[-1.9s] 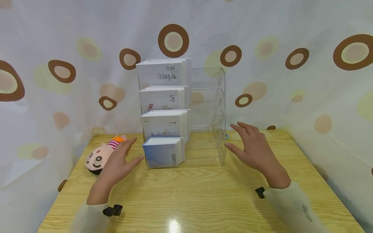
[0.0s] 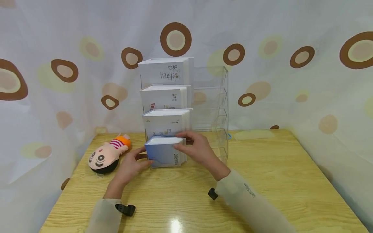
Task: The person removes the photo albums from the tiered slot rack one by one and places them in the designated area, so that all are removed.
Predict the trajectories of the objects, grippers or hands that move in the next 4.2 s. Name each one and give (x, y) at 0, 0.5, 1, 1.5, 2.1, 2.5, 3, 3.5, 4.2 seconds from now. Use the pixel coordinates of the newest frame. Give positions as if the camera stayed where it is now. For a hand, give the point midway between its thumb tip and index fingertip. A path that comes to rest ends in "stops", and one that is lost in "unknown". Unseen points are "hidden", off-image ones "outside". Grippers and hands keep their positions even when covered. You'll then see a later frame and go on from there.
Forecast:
blue Polaroid photo album: (166, 153) (166, 152) (165, 153) (165, 152) (166, 151) (166, 150) (167, 148) (169, 147) (169, 143)
right hand: (180, 141) (178, 141) (178, 141) (178, 140) (179, 139) (179, 138) (180, 136) (182, 134) (184, 131)

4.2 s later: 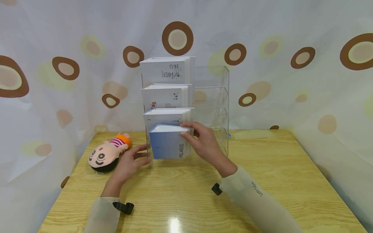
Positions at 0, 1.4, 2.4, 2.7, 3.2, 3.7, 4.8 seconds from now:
blue Polaroid photo album: (170, 142) (171, 155) (169, 177) (170, 182) (169, 187) (166, 191) (159, 202)
right hand: (185, 130) (186, 138) (183, 155) (182, 158) (181, 162) (178, 166) (173, 176)

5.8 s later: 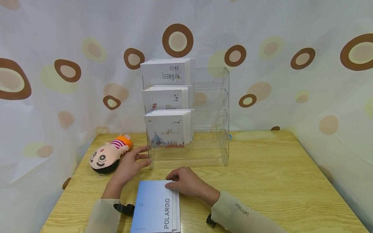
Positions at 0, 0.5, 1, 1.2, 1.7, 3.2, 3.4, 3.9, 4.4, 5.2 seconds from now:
right hand: (171, 180) (171, 180) (172, 180) (172, 181) (172, 180) (171, 177) (171, 175) (172, 168) (173, 163) (179, 153)

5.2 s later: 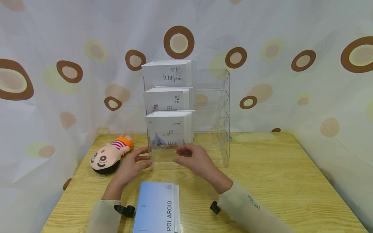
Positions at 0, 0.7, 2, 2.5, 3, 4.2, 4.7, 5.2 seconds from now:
right hand: (180, 154) (188, 143) (197, 121) (193, 119) (188, 115) stops

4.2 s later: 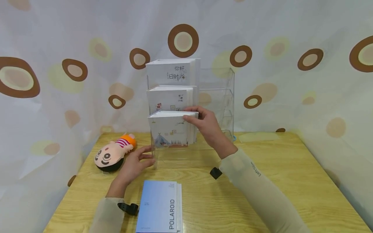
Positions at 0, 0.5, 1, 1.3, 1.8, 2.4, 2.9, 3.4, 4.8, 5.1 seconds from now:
white photo album with tent illustration: (173, 129) (174, 130) (174, 129) (174, 129) (175, 127) (178, 123) (182, 122) (186, 127) (199, 159) (202, 165)
right hand: (188, 114) (189, 114) (189, 113) (189, 113) (192, 111) (194, 106) (198, 105) (203, 108) (214, 135) (216, 140)

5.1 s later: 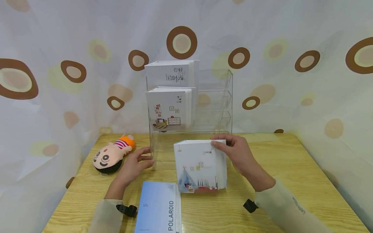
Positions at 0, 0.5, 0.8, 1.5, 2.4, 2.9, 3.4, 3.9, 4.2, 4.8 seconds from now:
white photo album with tent illustration: (200, 166) (203, 178) (204, 183) (204, 192) (204, 199) (203, 204) stops
right hand: (215, 141) (216, 148) (215, 152) (214, 158) (212, 169) (211, 174) stops

